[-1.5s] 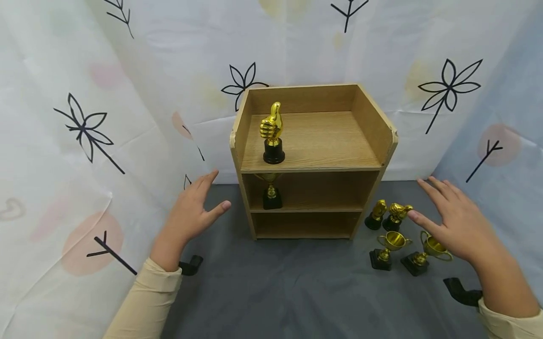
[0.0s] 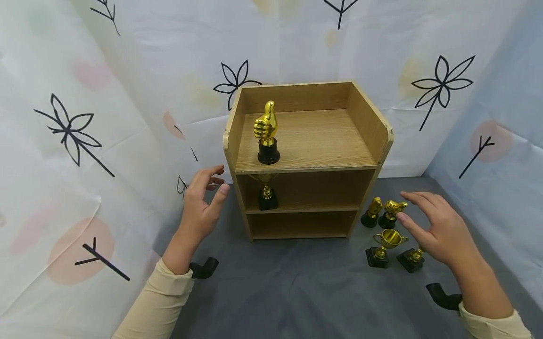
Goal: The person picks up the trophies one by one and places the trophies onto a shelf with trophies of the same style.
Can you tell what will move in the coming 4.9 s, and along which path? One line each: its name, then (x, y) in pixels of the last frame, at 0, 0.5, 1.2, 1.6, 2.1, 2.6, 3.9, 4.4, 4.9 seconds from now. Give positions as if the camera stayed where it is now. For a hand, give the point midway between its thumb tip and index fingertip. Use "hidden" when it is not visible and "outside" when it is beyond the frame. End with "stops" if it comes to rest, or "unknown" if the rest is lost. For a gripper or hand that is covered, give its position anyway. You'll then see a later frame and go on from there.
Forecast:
left hand: (224, 176) (228, 175) (235, 179) (236, 177) (234, 169) (233, 164) (235, 157) (235, 166) (234, 169)
right hand: (399, 206) (397, 214) (393, 225) (393, 230) (387, 237) stops

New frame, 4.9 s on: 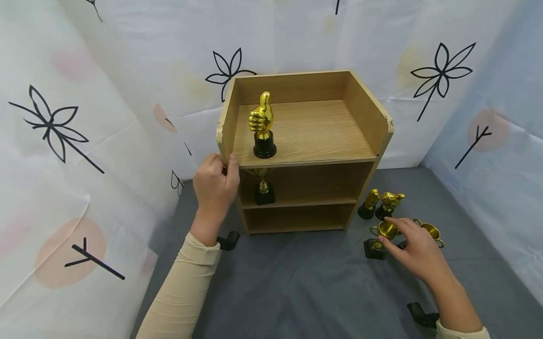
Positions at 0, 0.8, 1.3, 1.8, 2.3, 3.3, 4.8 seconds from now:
gold cup trophy with black base: (380, 239) (380, 239) (377, 239) (374, 235) (364, 236) (357, 230) (348, 217)
right hand: (383, 231) (382, 234) (382, 233) (377, 230) (368, 228) (360, 222) (349, 205)

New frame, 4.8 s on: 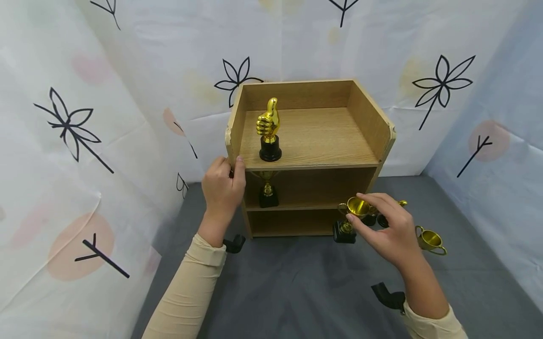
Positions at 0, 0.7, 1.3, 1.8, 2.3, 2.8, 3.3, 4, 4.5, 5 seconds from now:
gold cup trophy with black base: (350, 219) (340, 214) (335, 211) (333, 209) (331, 207) (328, 203) (323, 199) (320, 196) (319, 195) (318, 193)
right hand: (352, 208) (342, 202) (338, 200) (335, 198) (333, 195) (330, 192) (326, 189) (322, 184) stops

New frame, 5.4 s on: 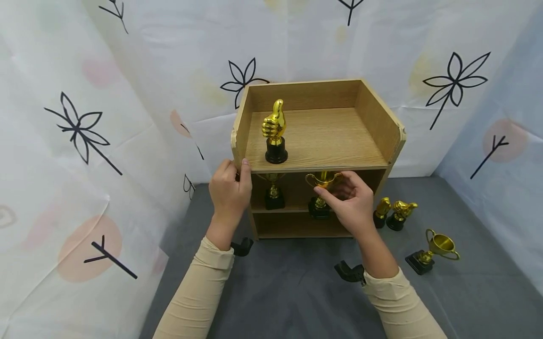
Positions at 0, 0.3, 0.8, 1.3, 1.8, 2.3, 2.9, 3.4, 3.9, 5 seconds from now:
gold cup trophy with black base: (322, 194) (319, 193) (313, 191) (309, 189) stops
right hand: (323, 183) (320, 181) (314, 179) (309, 178) (308, 174) (306, 173) (307, 180) (312, 183) (313, 186) (318, 197)

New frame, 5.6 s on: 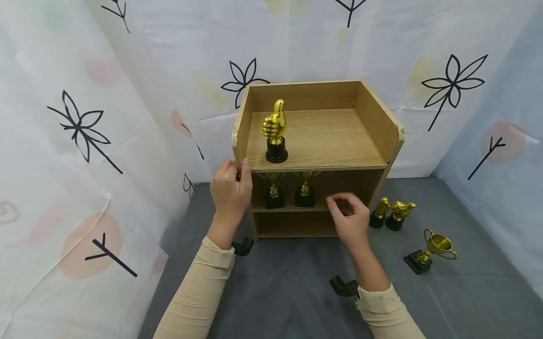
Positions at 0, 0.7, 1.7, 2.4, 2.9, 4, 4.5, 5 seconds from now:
right hand: (328, 200) (337, 206) (341, 211) (347, 215) (355, 218) (384, 220) (388, 224) (406, 227)

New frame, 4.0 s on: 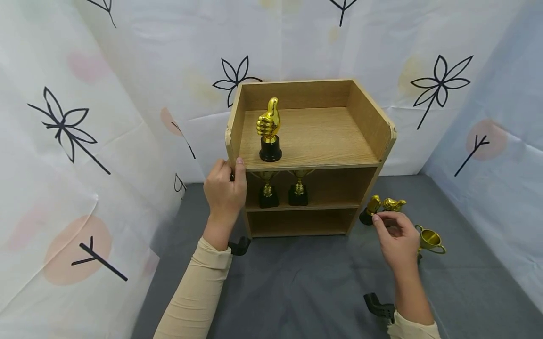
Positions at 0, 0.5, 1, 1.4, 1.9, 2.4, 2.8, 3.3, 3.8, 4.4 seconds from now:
right hand: (376, 217) (380, 221) (398, 224) (406, 227) (413, 229) (420, 230) (422, 229) (424, 231) stops

